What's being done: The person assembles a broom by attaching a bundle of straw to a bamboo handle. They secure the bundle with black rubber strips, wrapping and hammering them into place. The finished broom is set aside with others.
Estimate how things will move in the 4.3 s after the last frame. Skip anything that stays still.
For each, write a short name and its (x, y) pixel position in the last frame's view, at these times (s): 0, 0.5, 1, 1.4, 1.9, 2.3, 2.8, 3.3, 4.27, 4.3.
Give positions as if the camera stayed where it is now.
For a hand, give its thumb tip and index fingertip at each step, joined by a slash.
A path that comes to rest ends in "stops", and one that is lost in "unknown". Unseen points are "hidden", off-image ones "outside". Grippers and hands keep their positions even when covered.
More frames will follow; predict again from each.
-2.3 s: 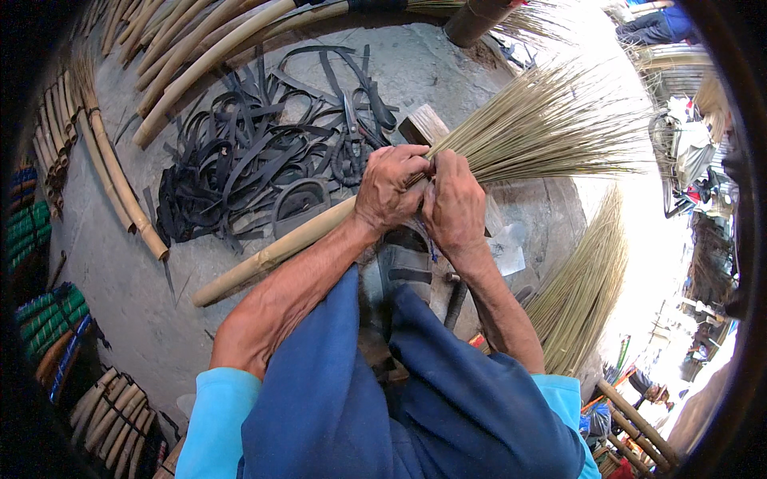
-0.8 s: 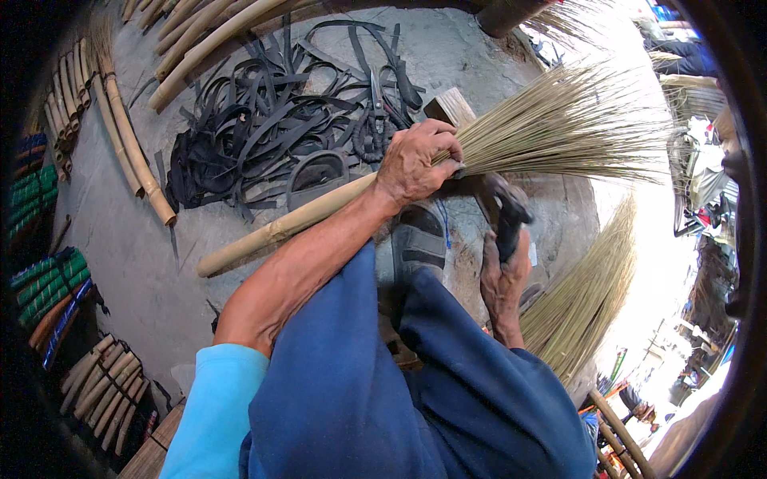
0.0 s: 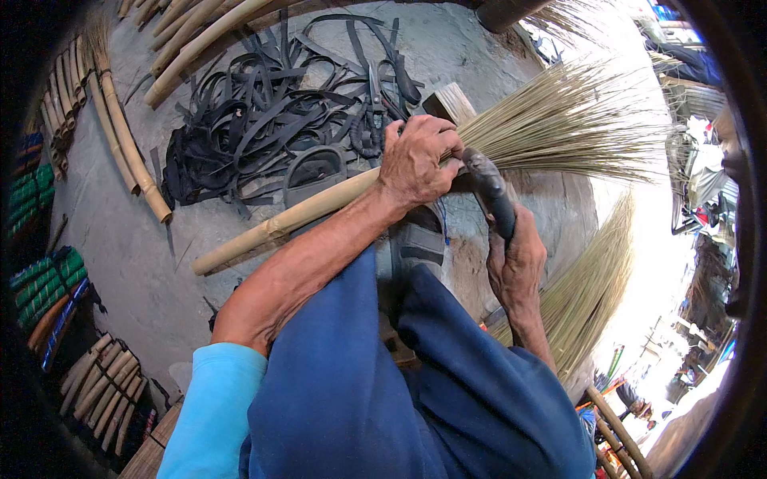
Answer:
straw broom with bamboo handle: (437, 153) (435, 155) (433, 155) (430, 157) (430, 158) (430, 156) (431, 154) (430, 156) (409, 158) (409, 158)
black-handled hammer: (495, 201) (493, 195) (489, 196) (490, 190) (509, 186) (519, 184) (529, 211) (482, 269) (456, 266) (456, 266)
left hand: (455, 164)/(455, 154) (456, 164)/(456, 153) (455, 163)/(454, 151) (460, 168)/(451, 144) (458, 170)/(446, 132) (459, 169)/(442, 128) (456, 167)/(439, 128) (456, 166)/(441, 127) (384, 183)/(386, 149) (384, 183)/(386, 149)
right hand: (495, 226)/(505, 202) (496, 225)/(505, 200) (493, 223)/(499, 206) (490, 219)/(498, 200) (491, 215)/(502, 198) (499, 213)/(512, 196) (495, 215)/(506, 196) (467, 285)/(476, 280) (473, 309)/(489, 306) (467, 309)/(483, 304)

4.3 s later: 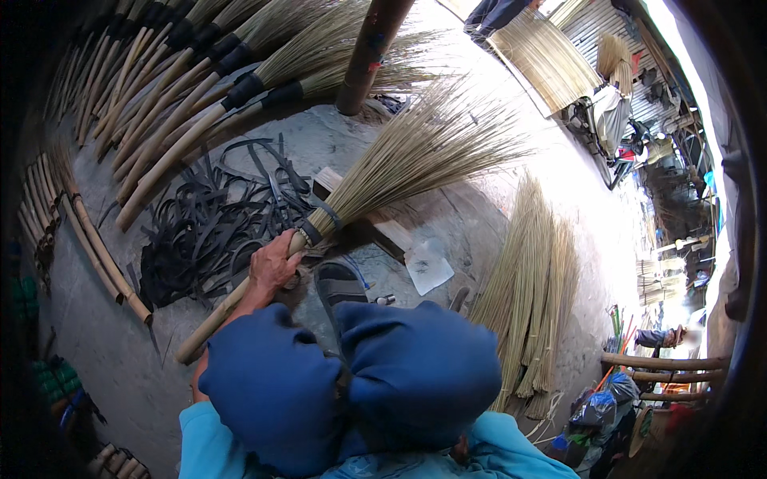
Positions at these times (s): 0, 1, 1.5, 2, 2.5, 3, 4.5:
straw broom with bamboo handle: (312, 231) (318, 228) (314, 222) (306, 214) (314, 230) (302, 220) (319, 221)
long dark knife: (458, 302) (404, 235) (354, 240) (353, 235) (350, 235) (348, 235) (336, 247)
left hand: (300, 255)/(294, 230) (305, 253)/(297, 230) (297, 248)/(294, 232) (290, 240)/(284, 230) (300, 256)/(292, 246) (254, 280)/(242, 265) (239, 325)/(224, 321)
right hand: (420, 339)/(434, 330) (374, 260)/(376, 249) (363, 278)/(362, 272) (352, 266)/(354, 261) (361, 276)/(363, 273) (363, 280)/(371, 277) (365, 318)/(365, 321)

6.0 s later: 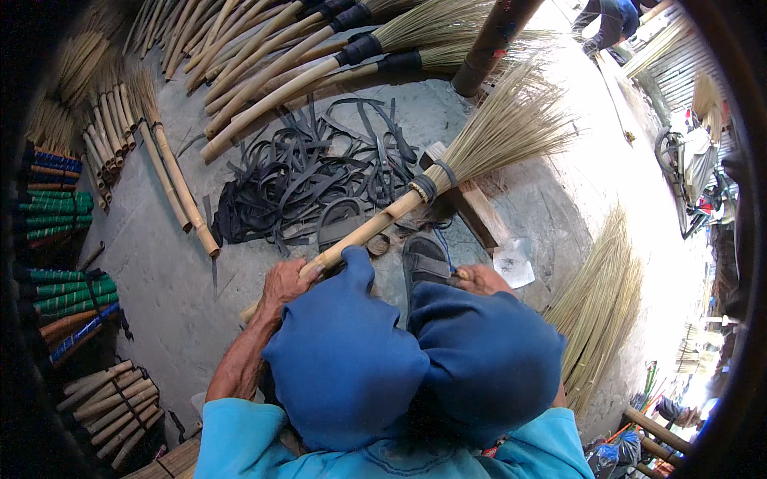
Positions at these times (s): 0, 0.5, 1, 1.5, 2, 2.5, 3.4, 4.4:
straw broom with bamboo handle: (424, 187) (425, 182) (420, 191) (421, 202) (413, 197) (404, 209) outside outside
left hand: (321, 270)/(304, 271) (323, 268)/(309, 269) (317, 270)/(302, 275) (312, 275)/(295, 269) (393, 211)/(378, 182) (430, 223)/(418, 199) outside outside
right hand: (453, 280)/(459, 281) (456, 272)/(465, 275) (452, 275)/(461, 275) (472, 288)/(479, 284) (476, 346)/(480, 348) (467, 369)/(471, 372) (537, 224)/(542, 160) (328, 309)/(326, 281)

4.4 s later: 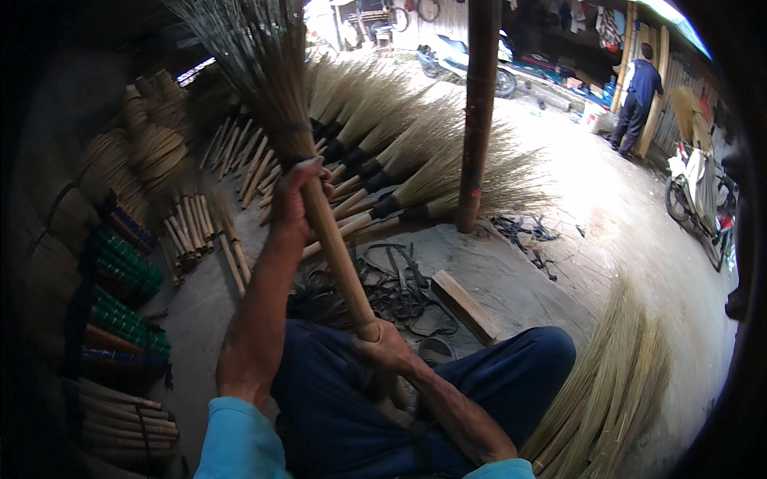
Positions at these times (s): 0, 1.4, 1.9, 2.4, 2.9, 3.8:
straw broom with bamboo handle: (302, 168) (323, 211) (366, 220) (392, 230) (365, 209) (423, 288)
left hand: (314, 160)/(318, 160) (328, 182)/(320, 176) (387, 208)/(370, 184) (411, 218)/(398, 185) (383, 192)/(373, 171) (435, 303)/(437, 270)
right hand: (349, 345)/(352, 335) (377, 334)/(390, 326) (392, 191)/(398, 166) (413, 108)/(405, 93) (527, 274)/(528, 264) (486, 357)/(504, 332)

